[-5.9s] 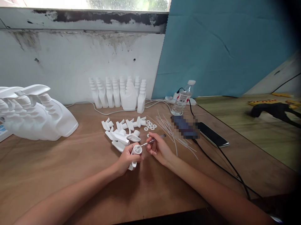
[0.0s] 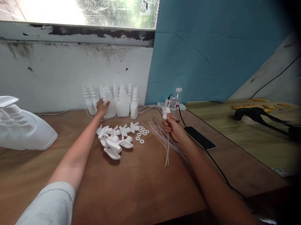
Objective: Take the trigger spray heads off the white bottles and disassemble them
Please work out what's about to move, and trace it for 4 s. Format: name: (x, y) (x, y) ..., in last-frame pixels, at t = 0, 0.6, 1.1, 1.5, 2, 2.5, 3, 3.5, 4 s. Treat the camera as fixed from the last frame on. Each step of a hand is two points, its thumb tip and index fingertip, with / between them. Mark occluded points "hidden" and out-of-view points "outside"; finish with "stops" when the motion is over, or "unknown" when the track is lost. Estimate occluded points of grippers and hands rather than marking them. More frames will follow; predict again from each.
small clear-handled screwdriver: (173, 119) (167, 121) (141, 159) (149, 144) (148, 162) (146, 160) (144, 153) (136, 154) (158, 135)
white trigger spray head: (166, 112) (161, 113) (123, 158) (118, 159) (120, 159) (120, 159) (119, 163) (119, 163) (124, 162)
thin white dip tube: (168, 144) (172, 149) hidden hidden hidden hidden hidden hidden hidden
left hand: (109, 102)/(104, 99) (114, 123)/(112, 121) (128, 158)/(129, 152) (121, 151)/(124, 155) (126, 151)/(125, 155) (125, 152)/(124, 157) (126, 156)/(124, 159) (127, 155)/(126, 160) (128, 162)/(131, 160)
right hand: (167, 114)/(168, 120) (159, 118)/(159, 119) (131, 167)/(129, 155) (147, 143)/(140, 144) (143, 158)/(140, 164) (142, 156)/(138, 163) (141, 150)/(141, 154) (136, 149)/(136, 152) (155, 132)/(153, 134)

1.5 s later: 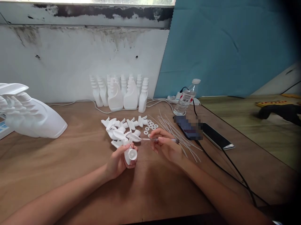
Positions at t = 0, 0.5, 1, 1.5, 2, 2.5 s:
small clear-handled screwdriver: (162, 140) (160, 158) (158, 156) (155, 149) (146, 149) (170, 130)
white trigger spray head: (131, 155) (132, 155) (132, 154) (131, 158) (131, 158) (138, 158)
left hand: (131, 145)/(134, 149) (135, 145)/(134, 149) (135, 146)/(133, 151) (135, 150)/(133, 153) (136, 149)/(135, 154) (138, 157)/(141, 154)
right hand: (160, 138)/(152, 139) (155, 154)/(151, 160) (153, 152)/(149, 159) (152, 145)/(152, 150) (146, 143)/(146, 147) (167, 127)/(164, 129)

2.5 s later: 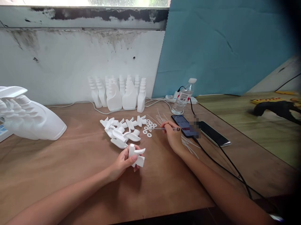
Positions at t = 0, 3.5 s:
small clear-handled screwdriver: (167, 129) (148, 111)
white trigger spray head: (13, 92) (100, 101)
white plastic bottle: (46, 122) (109, 144)
left hand: (137, 155)/(140, 153) (70, 92)/(54, 77)
right hand: (165, 126)/(162, 128) (131, 108)/(128, 108)

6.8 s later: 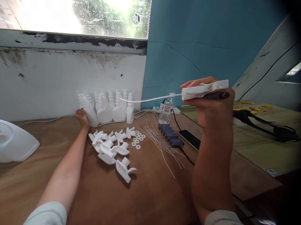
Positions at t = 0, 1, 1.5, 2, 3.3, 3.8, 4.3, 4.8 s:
small clear-handled screwdriver: (217, 96) (174, 104) (140, 130) (135, 125) hidden (150, 119) (134, 128) (133, 131)
white trigger spray head: (203, 90) (160, 98) (122, 126) (112, 119) (94, 124) (105, 129) (109, 130) (106, 131)
thin white dip tube: (150, 99) (125, 116) hidden hidden hidden hidden hidden hidden
left hand: (85, 110)/(84, 107) (78, 95)/(79, 94) (124, 133)/(124, 123) (118, 125)/(114, 115) (99, 105)/(96, 116) (111, 114)/(107, 122) (112, 114)/(109, 123) (107, 115)/(105, 125)
right hand: (183, 99)/(191, 92) (154, 110)/(154, 101) (126, 132)/(125, 121) (121, 122)/(126, 125) (148, 116)/(151, 118) (130, 113)/(132, 122) (118, 127)/(124, 131) (115, 129)/(124, 134)

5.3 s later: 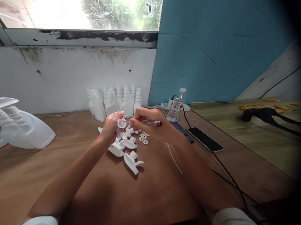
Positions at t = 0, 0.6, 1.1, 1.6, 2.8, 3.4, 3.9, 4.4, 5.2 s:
small clear-handled screwdriver: (148, 122) (147, 124) (151, 119) (142, 116) (160, 136) (161, 139) stops
white trigger spray head: (122, 126) (127, 126) (124, 127) (119, 126) (98, 145) (99, 154) stops
white trigger spray head: (8, 102) (8, 102) (8, 102) (8, 102) (8, 102) (8, 102) (8, 102) (22, 103) (73, 116)
white plastic bottle: (36, 131) (36, 131) (36, 131) (36, 131) (36, 131) (36, 131) (36, 131) (51, 131) (72, 133)
white spray bottle with trigger head: hidden hidden hidden hidden hidden hidden hidden (34, 126) (53, 123)
left hand: (127, 112)/(121, 120) (128, 112)/(123, 120) (128, 111)/(123, 121) (130, 116)/(129, 122) (102, 144)/(102, 143) unknown
right hand: (133, 122)/(140, 127) (133, 124)/(143, 128) (135, 119)/(142, 124) (136, 112)/(142, 118) (152, 131)/(150, 138) (152, 134)/(150, 141) stops

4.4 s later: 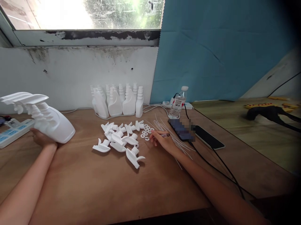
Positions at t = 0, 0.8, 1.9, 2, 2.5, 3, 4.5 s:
small clear-handled screwdriver: (160, 136) (160, 137) (163, 95) (163, 97) (196, 86) (220, 82) (166, 97)
white trigger spray head: (34, 99) (78, 112) (153, 107) (150, 108) (180, 85) (202, 84) (141, 115)
white plastic bottle: (58, 126) (78, 128) (106, 102) (109, 105) (102, 116) (128, 105) (128, 100)
thin white dip tube: hidden hidden hidden hidden (142, 86) (155, 82) (187, 61)
white spray bottle with trigger head: (43, 122) (62, 117) stops
left hand: (32, 128)/(47, 125) (85, 137)/(66, 119) (117, 107)/(120, 102) (118, 110)/(121, 104) (104, 112)/(106, 107) (127, 104)/(126, 102) (144, 121)/(142, 109)
right hand: (151, 130)/(150, 139) (151, 131)/(150, 139) (145, 95)/(143, 100) (141, 101)/(144, 102) (175, 91)/(178, 89) (194, 89)/(196, 85) (160, 84)/(156, 97)

